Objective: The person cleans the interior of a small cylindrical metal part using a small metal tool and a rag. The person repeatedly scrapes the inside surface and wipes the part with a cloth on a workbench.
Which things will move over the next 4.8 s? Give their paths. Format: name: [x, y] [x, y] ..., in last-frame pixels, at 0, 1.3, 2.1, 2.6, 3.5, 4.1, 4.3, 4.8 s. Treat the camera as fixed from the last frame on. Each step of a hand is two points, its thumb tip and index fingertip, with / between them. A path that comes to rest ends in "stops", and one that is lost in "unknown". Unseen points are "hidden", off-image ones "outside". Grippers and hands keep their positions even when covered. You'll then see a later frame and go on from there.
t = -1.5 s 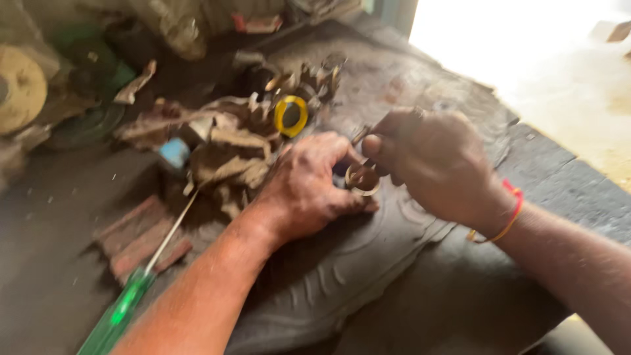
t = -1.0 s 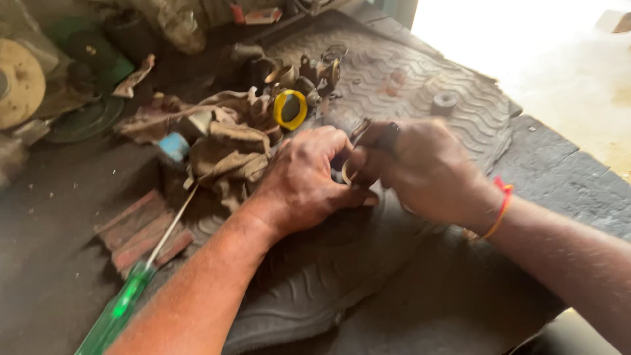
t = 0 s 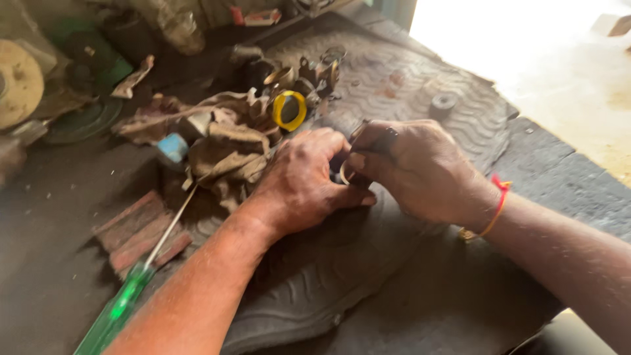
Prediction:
small cylindrical metal cup: [346, 173] [337, 138] [345, 171] [305, 124] [185, 98] [190, 142] [190, 139] [207, 144]
thin dark-handled metal scraping tool: [385, 140] [404, 125] [403, 130] [391, 126] [364, 119] [352, 127] stops
brown rag: [227, 163] [227, 163] [227, 163] [227, 163] [227, 163] [226, 168] [303, 135] [320, 151]
left hand: [374, 203]/[341, 170] [357, 153]/[346, 123] [368, 166]/[347, 155] [285, 93]/[306, 122] [131, 60]/[190, 90] [134, 110]/[192, 128] [134, 107]/[190, 132] [160, 120]/[209, 138]
right hand: [356, 154]/[354, 154] [401, 135]/[409, 112] [398, 133]/[411, 117] [395, 119]/[390, 116] [366, 155]/[368, 150] [232, 160]/[218, 137] [333, 108]/[329, 117] [336, 145]/[326, 134]

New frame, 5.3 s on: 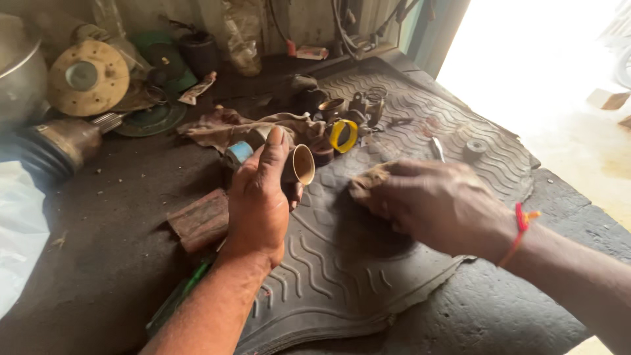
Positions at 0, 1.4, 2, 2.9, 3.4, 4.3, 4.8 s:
small cylindrical metal cup: [300, 165] [290, 171] [307, 187] [330, 167] [336, 162] [335, 167] [324, 182]
brown rag: [375, 185] [352, 189] [327, 172] [340, 197] [347, 195] [351, 197] [345, 202]
left hand: [274, 131]/[306, 155] [260, 136]/[295, 169] [292, 141]/[319, 176] [312, 147]/[329, 168] [329, 160]/[338, 148] [343, 172]/[344, 157] [323, 163]/[327, 173]
right hand: [379, 206]/[362, 187] [388, 164]/[385, 153] [330, 225]/[311, 204] [354, 202]/[333, 141] [364, 182]/[342, 115] [379, 171]/[341, 120] [366, 194]/[330, 134]

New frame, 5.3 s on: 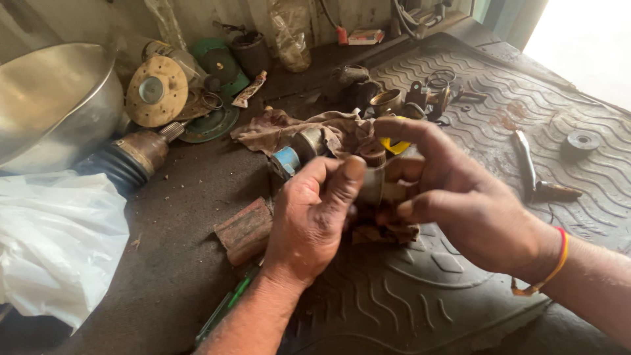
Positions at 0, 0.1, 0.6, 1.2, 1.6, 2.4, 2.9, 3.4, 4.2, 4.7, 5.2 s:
small cylindrical metal cup: [371, 185] [367, 192] [370, 181] [340, 176] [352, 221] [318, 192] [347, 230] [346, 212] [343, 209] [347, 215] [348, 214]
thin dark-handled metal scraping tool: [525, 162] [525, 162] [525, 162] [525, 162] [525, 162] [525, 162] [516, 182] [496, 185] [423, 196] [412, 212] [409, 208]
brown rag: [388, 217] [385, 217] [390, 210] [390, 199] [391, 203] [370, 233] [376, 256] stops
left hand: [358, 165]/[349, 185] [357, 170]/[355, 192] [368, 182]/[362, 163] [314, 162]/[344, 157] [340, 175]/[365, 204] [286, 154]/[328, 177] [318, 168]/[365, 216] [328, 159]/[349, 202] [333, 163]/[353, 196] [336, 167]/[362, 198] [337, 172]/[360, 197]
right hand: [412, 207]/[375, 128] [409, 215]/[367, 137] [417, 188]/[375, 126] [421, 175]/[392, 164] [424, 190]/[402, 172] [391, 280]/[361, 267] [511, 154]/[531, 145] [474, 143]/[451, 138] [399, 217]/[388, 204] [375, 228]/[372, 203] [372, 227]/[374, 216]

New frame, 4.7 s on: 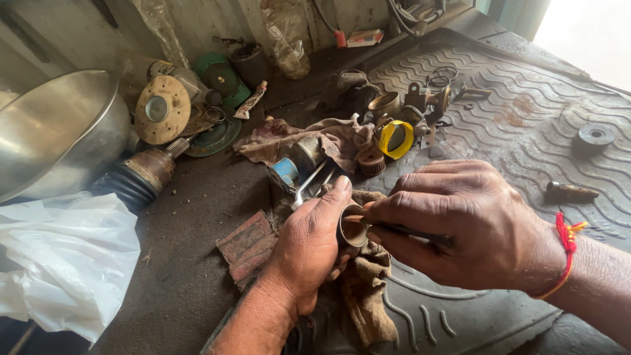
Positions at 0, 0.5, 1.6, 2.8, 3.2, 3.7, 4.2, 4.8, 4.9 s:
thin dark-handled metal scraping tool: [404, 230] [404, 223] [417, 215] [395, 233] [422, 209] [413, 215] [419, 221] [454, 158] [451, 163]
left hand: [339, 179]/[367, 208] [340, 183]/[365, 206] [339, 184]/[365, 208] [338, 184]/[360, 210] [349, 185]/[365, 208] [345, 181]/[358, 211] [342, 180]/[354, 204] [326, 185]/[352, 199] [324, 183]/[353, 198]
right hand: [377, 241]/[372, 217] [376, 239]/[377, 227] [377, 230]/[379, 220] [374, 244]/[361, 221] [384, 228]/[385, 236] [374, 226]/[376, 221] [374, 231]/[365, 220] [408, 158]/[412, 179] [402, 170]/[410, 189]

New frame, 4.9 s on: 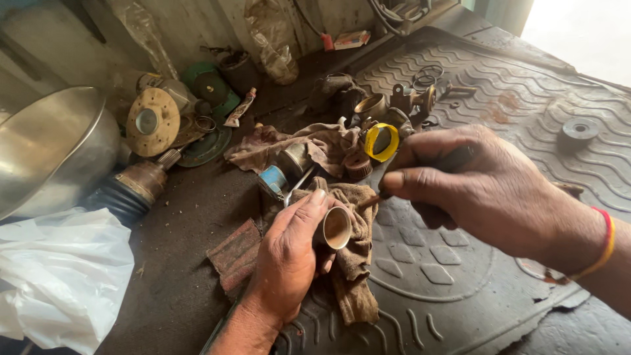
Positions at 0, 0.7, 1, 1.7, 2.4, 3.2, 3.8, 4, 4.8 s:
thin dark-handled metal scraping tool: [426, 170] [414, 199] [407, 210] [372, 245] [384, 233] [388, 222] [361, 234] [372, 238] [392, 207]
left hand: [310, 193]/[342, 205] [308, 205]/[336, 214] [311, 208]/[343, 216] [326, 195]/[338, 217] [322, 197]/[334, 193] [317, 203]/[331, 195] [311, 198]/[324, 193] [314, 200]/[326, 196] [316, 198]/[327, 188]
right hand: [384, 176]/[395, 194] [377, 212]/[373, 208] [376, 227]/[372, 212] [356, 253]/[351, 234] [355, 242]/[352, 223] [350, 235]/[342, 223] [347, 247]/[345, 230] [352, 250]/[350, 233] [347, 216]/[345, 228]

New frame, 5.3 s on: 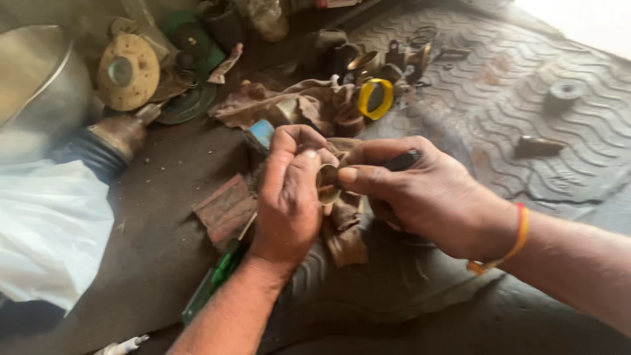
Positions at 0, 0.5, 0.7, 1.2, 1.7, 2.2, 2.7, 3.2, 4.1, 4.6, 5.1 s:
small cylindrical metal cup: [327, 184] [325, 185] [315, 176] [310, 185] [320, 176] [318, 170] [335, 174] [330, 180] [334, 184] [325, 171] [319, 177]
thin dark-handled metal scraping tool: [388, 166] [384, 171] [381, 164] [373, 145] [417, 127] [406, 162] [409, 188] [355, 192] [387, 162] [377, 192] [327, 173]
left hand: [305, 153]/[319, 144] [305, 150]/[318, 144] [298, 150]/[309, 142] [295, 149]/[307, 141] [296, 158]/[318, 143] [292, 159]/[316, 136] [316, 149]/[344, 146] [317, 141]/[348, 167] [316, 154]/[332, 164] [303, 146]/[324, 156] [299, 145]/[321, 157]
right hand: [340, 171]/[333, 183] [342, 178]/[339, 190] [339, 200]/[346, 187] [370, 127]/[370, 150] [380, 126]/[379, 141] [369, 178]/[365, 165] [356, 196]/[350, 170] [365, 198]/[347, 177] [350, 176]/[358, 184] [345, 190]/[351, 175] [340, 202]/[359, 186]

